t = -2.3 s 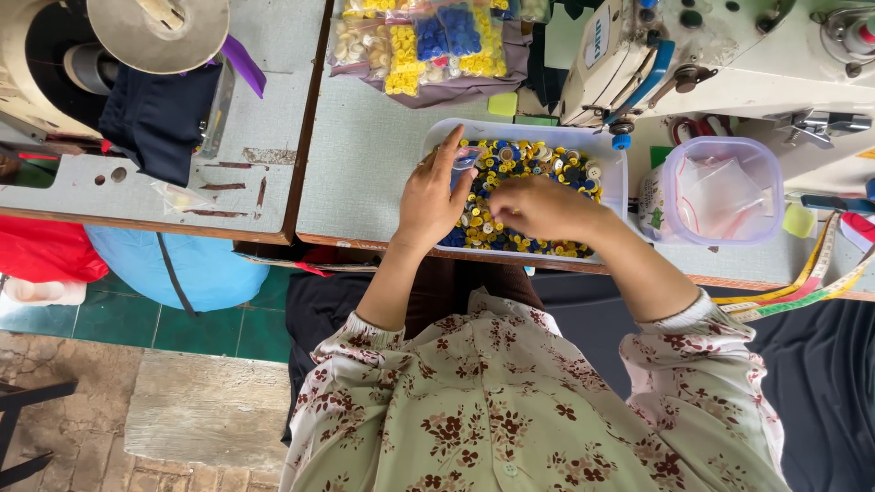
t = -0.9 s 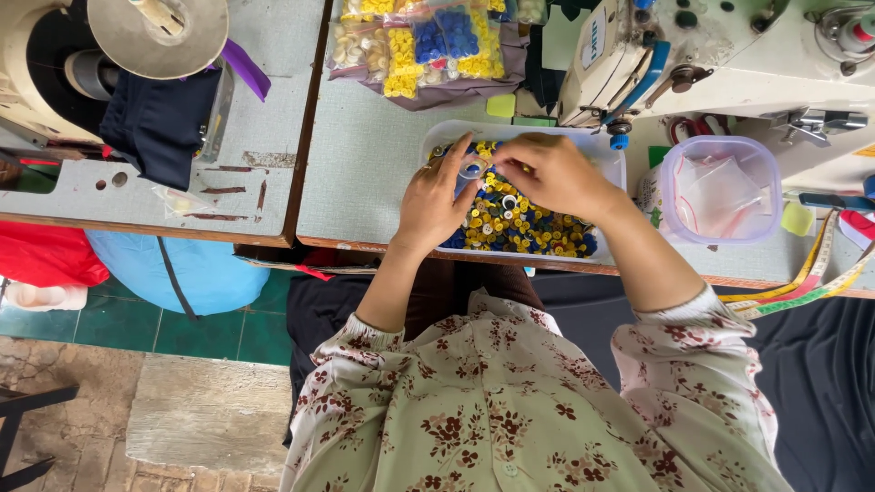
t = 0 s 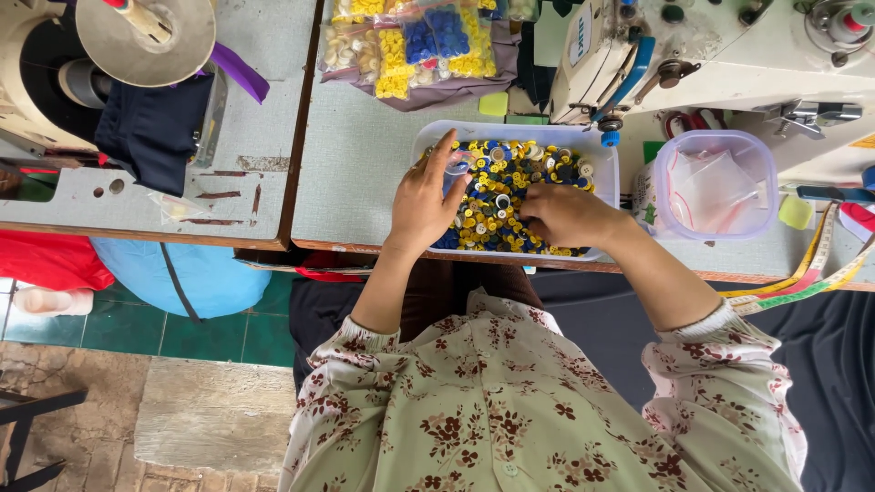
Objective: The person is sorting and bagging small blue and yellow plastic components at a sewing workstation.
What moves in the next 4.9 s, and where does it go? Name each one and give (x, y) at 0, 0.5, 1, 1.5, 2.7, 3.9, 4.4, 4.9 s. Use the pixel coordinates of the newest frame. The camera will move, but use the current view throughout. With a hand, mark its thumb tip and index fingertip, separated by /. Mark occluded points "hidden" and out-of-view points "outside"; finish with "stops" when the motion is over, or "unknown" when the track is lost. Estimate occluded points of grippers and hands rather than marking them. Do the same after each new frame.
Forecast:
small blue button: hidden hidden hidden hidden hidden (495, 199) (464, 152) hidden
right hand: (531, 224)/(525, 223) (526, 204)/(523, 202) (477, 156)/(475, 157) (494, 160)/(473, 161) (513, 183)/(500, 184) (494, 197)/(493, 191) (473, 154)/(473, 148) (458, 167)/(451, 173)

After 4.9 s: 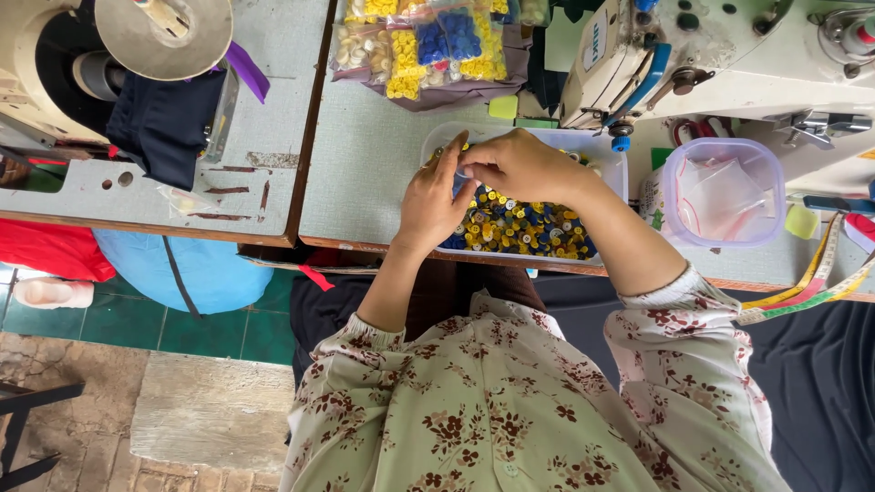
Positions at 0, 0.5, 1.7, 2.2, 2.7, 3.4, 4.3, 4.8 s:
right hand: (469, 170)/(461, 176) (485, 215)/(480, 209) (498, 169)/(490, 170) (495, 154)/(483, 155) (553, 201)/(549, 191) (545, 188)/(544, 182) (481, 162)/(461, 158) (548, 189)/(540, 184)

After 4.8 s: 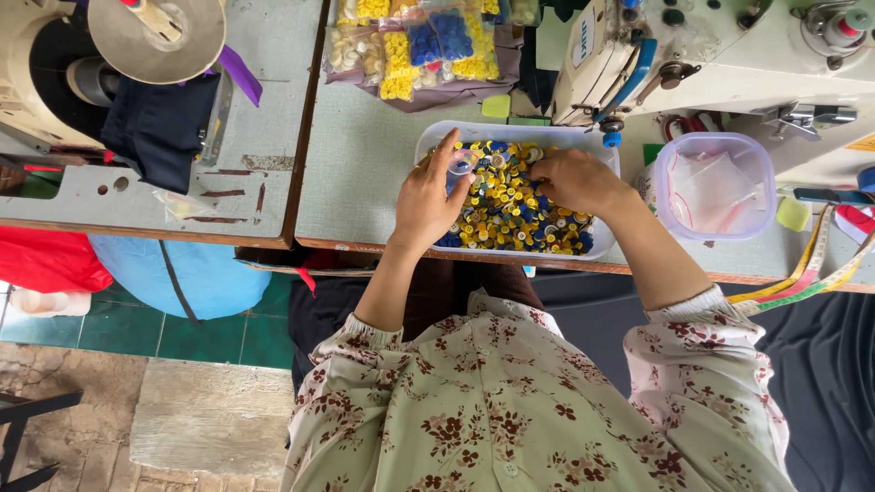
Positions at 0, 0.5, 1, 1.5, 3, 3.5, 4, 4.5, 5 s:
small blue button: hidden hidden hidden hidden hidden (524, 187) (502, 168) (476, 157) hidden
right hand: (542, 187)/(534, 182) (551, 179)/(542, 183) (531, 189)/(531, 189) (476, 166)/(461, 157) (551, 200)/(551, 201) (528, 181)/(521, 185) (507, 166)/(504, 169) (486, 150)/(478, 154) (519, 196)/(507, 200)

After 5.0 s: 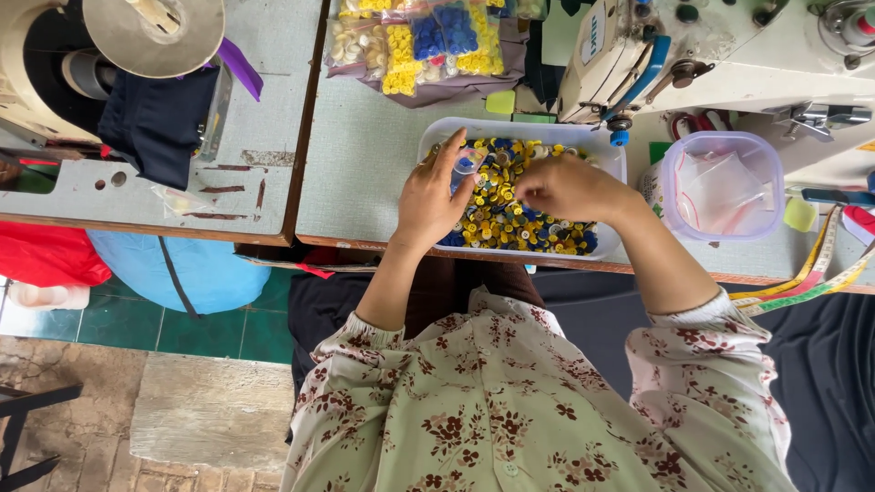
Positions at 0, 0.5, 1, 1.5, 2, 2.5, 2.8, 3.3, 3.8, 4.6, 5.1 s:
small clear zip bag of blue buttons: (466, 165) (465, 164) (466, 165) (465, 165) (464, 166) (465, 163) (464, 163) (465, 163) (464, 168) (469, 173) (480, 179)
small blue button: hidden hidden hidden (494, 152) (472, 155) hidden hidden hidden hidden hidden hidden
small blue button: hidden hidden hidden hidden hidden hidden hidden (505, 175) (471, 154) hidden hidden
left hand: (475, 176)/(465, 130) (476, 176)/(466, 130) (476, 176)/(467, 130) (475, 177)/(467, 131) (476, 176)/(466, 130) (475, 176)/(464, 130) (473, 176)/(464, 131) (473, 175)/(464, 131) (477, 176)/(466, 131) (470, 188)/(473, 133) (470, 194)/(474, 135)
right hand: (524, 195)/(512, 199) (534, 202)/(529, 202) (536, 199)/(533, 192) (498, 154)/(498, 147) (480, 156)/(479, 149) (548, 193)/(540, 189) (544, 195)/(539, 192) (515, 175)/(508, 170) (477, 161)/(478, 152) (486, 165)/(478, 162) (498, 161)/(472, 169)

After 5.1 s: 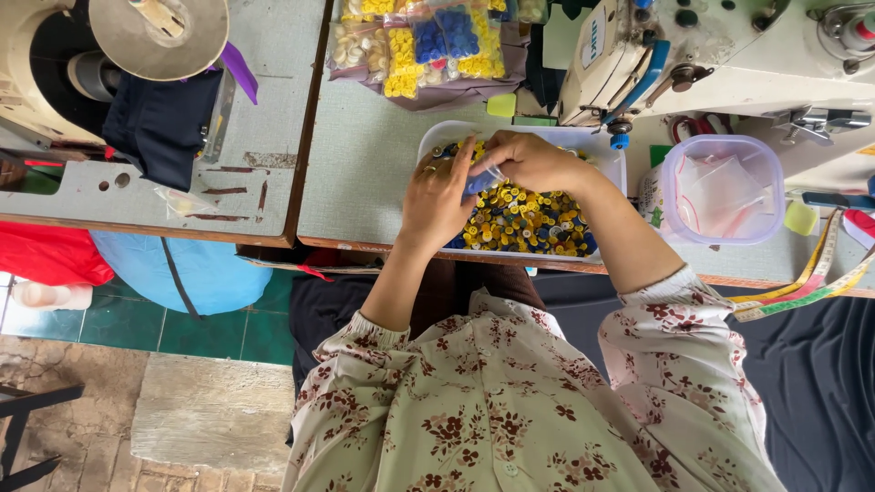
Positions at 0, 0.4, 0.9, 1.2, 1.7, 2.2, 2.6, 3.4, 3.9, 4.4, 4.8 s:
left hand: (471, 195)/(475, 137) (464, 195)/(469, 138) (466, 196)/(470, 141) (464, 198)/(473, 152) (461, 196)/(471, 156) (459, 198)/(470, 163) (462, 193)/(472, 153) (489, 187)/(467, 148) stops
right hand: (499, 163)/(473, 171) (477, 176)/(473, 172) (480, 189)/(473, 176) (480, 190)/(471, 180) (482, 176)/(469, 180) (485, 177)/(474, 180) (477, 185)/(468, 184) (478, 160)/(474, 166) (549, 171)/(543, 169) (528, 178)/(522, 174) (533, 175)/(528, 172)

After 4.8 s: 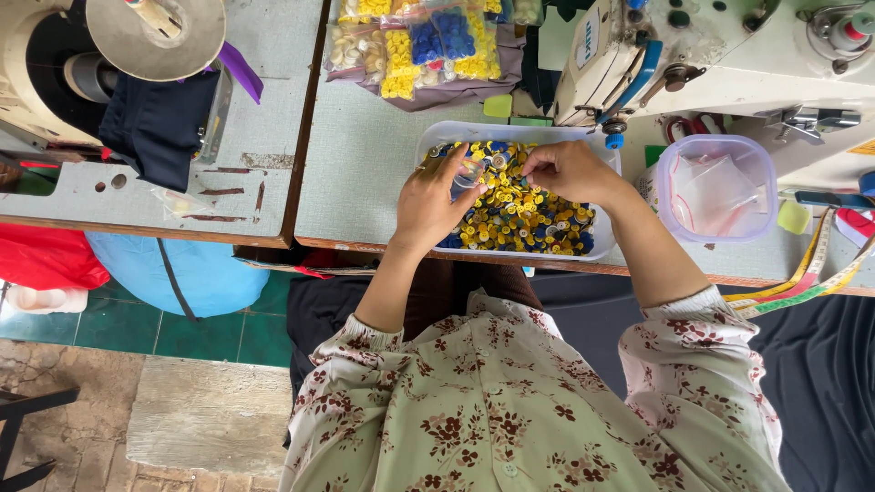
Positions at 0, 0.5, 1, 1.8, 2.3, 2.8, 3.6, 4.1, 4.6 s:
small blue button: hidden hidden hidden hidden hidden hidden hidden (502, 174) (476, 171)
right hand: (529, 177)/(524, 174) (546, 167)/(536, 173) (520, 179)/(515, 180) (503, 162)/(490, 165) (507, 175)/(500, 173) (483, 156)/(473, 159) (489, 170)/(484, 172) (506, 162)/(500, 168) (476, 153)/(467, 156)

